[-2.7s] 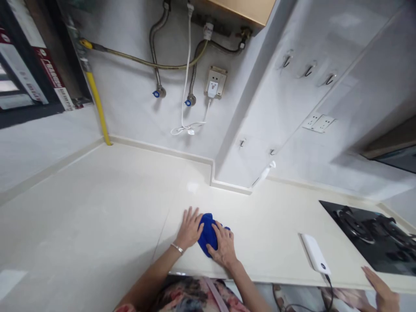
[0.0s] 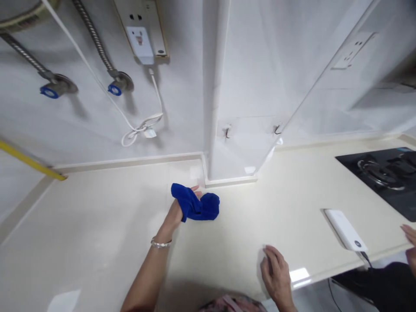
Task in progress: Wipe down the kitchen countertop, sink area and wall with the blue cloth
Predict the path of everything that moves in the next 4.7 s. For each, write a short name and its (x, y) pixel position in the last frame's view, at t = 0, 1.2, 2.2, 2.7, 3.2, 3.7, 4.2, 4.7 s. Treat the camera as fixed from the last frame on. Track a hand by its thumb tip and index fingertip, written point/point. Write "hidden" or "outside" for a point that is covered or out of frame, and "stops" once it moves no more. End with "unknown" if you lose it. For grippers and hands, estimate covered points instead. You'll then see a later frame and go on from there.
blue cloth: (196, 204) (219, 278) (210, 260) (208, 248) (208, 239) (207, 225) (185, 185) (202, 183)
right hand: (265, 260)/(263, 251) (231, 252)/(226, 252) (246, 239)/(240, 233) (241, 264)/(244, 238) (240, 235)/(242, 220) (260, 259)/(255, 244) (259, 258)/(255, 243) (254, 259)/(256, 242)

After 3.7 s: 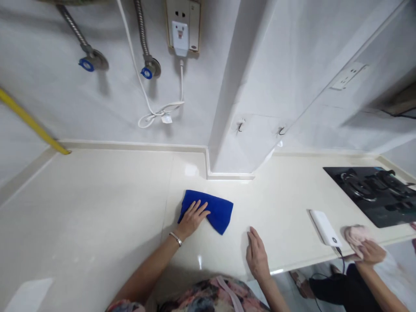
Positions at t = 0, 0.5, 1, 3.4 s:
blue cloth: (208, 211) (193, 171) (206, 173) (202, 176)
left hand: (205, 216)/(206, 212) (180, 164)/(178, 161) (203, 143)/(203, 141) (206, 179)/(212, 176)

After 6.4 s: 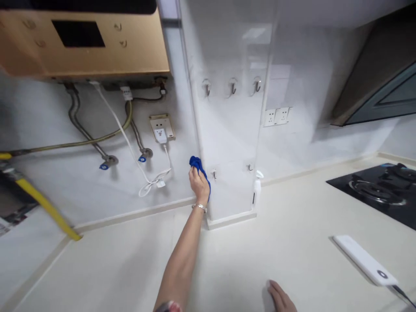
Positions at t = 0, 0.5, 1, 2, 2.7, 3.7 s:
blue cloth: (198, 170) (191, 127) (200, 132) (209, 209) (234, 124) (234, 212)
left hand: (199, 171)/(198, 165) (195, 128)/(191, 120) (208, 149)/(206, 141) (207, 213)/(214, 206) (228, 112)/(225, 103) (233, 215)/(238, 215)

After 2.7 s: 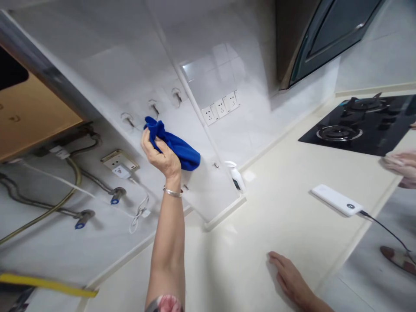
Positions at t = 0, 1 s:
blue cloth: (172, 146) (226, 209)
left hand: (158, 141)/(155, 131) (226, 211)/(231, 208)

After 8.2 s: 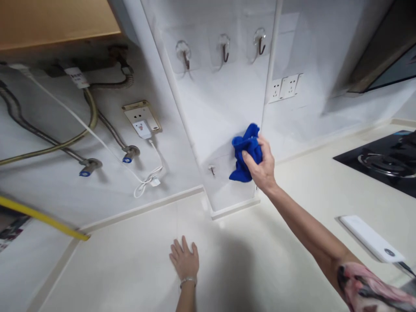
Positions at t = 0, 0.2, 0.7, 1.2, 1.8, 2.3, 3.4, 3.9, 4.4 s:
blue cloth: (246, 153) (238, 132) (232, 186) (251, 217) (286, 103) (216, 111) (203, 142) (219, 153) (225, 112)
right hand: (244, 153)/(248, 138) (230, 140)/(237, 122) (225, 195)/(223, 186) (249, 208)/(245, 202) (290, 89)/(304, 67) (200, 125)/(202, 100) (194, 161)/(189, 153) (217, 163)/(213, 161) (212, 121)/(215, 101)

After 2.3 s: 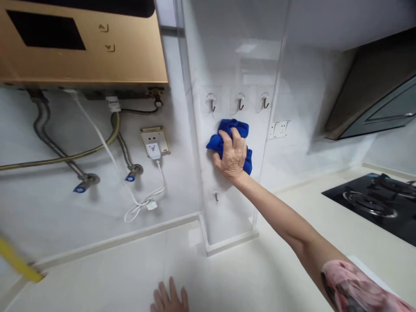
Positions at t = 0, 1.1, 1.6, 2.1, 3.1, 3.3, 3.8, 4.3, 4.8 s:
blue cloth: (229, 143) (213, 167) (227, 180) (236, 144) (230, 240) (214, 228) (217, 246) (240, 250) (254, 243)
right hand: (214, 152)/(218, 133) (203, 185)/(198, 177) (225, 189)/(220, 187) (224, 151)/(228, 135) (224, 246)/(218, 245) (212, 237)/(203, 235) (211, 251)/(204, 253) (236, 256)/(232, 245) (256, 231)/(259, 226)

